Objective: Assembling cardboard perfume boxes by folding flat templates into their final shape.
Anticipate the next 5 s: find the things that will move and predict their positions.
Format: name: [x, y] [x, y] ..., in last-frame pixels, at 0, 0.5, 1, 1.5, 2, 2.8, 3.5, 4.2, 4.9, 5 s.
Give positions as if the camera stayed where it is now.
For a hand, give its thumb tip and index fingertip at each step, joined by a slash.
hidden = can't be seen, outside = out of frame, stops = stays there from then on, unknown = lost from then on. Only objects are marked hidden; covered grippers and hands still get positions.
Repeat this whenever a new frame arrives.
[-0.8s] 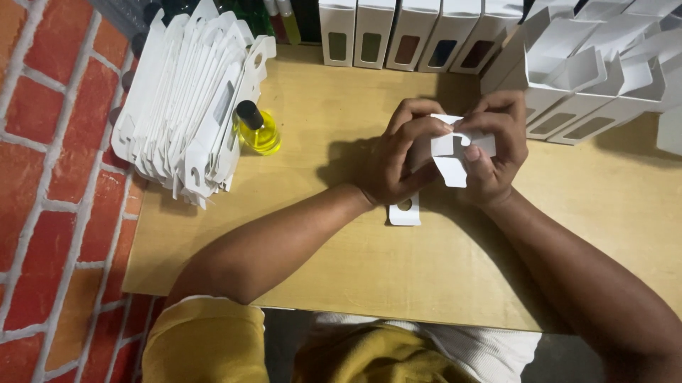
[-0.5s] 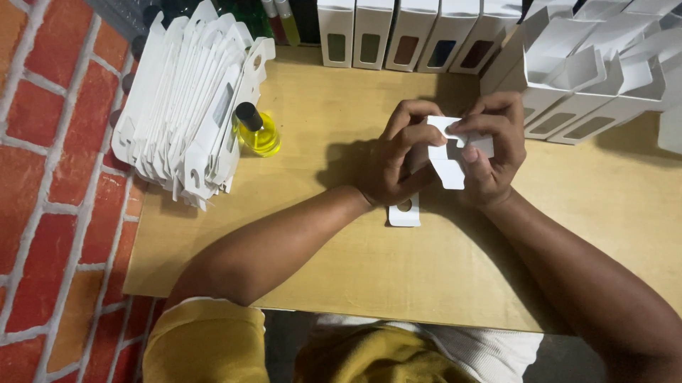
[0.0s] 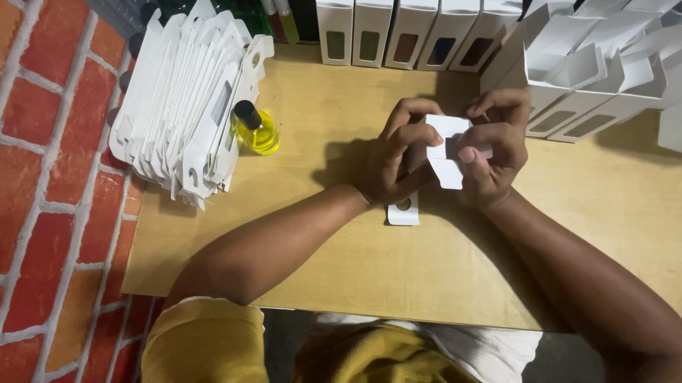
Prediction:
white cardboard perfume box: [440, 154] [440, 157] [439, 151] [436, 153] [434, 154] [434, 139] stops
left hand: [440, 164]/[441, 142] [438, 171]/[438, 151] [438, 174]/[435, 145] [437, 172]/[434, 132] [441, 176]/[432, 138] [444, 159]/[425, 126] [448, 160]/[430, 126] [439, 175]/[437, 135] [444, 156]/[431, 128] [449, 155]/[429, 125]
right hand: [468, 154]/[463, 144] [468, 153]/[461, 154] [496, 163]/[491, 114] [468, 151]/[451, 148] [465, 161]/[447, 158] [460, 146]/[468, 126] [458, 151]/[447, 127] [462, 151]/[463, 125] [458, 146]/[475, 117] [459, 144]/[483, 109]

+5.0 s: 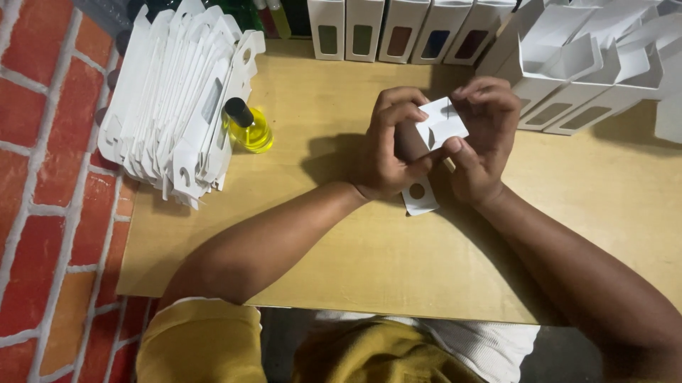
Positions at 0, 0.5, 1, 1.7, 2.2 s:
left hand: [444, 149]/[423, 119] [445, 145]/[422, 114] [442, 149]/[429, 121] [438, 152]/[435, 138] [444, 154]/[435, 133]
right hand: [453, 138]/[478, 102] [448, 139]/[455, 125] [450, 147]/[446, 137] [452, 140]/[459, 88] [450, 142]/[446, 96]

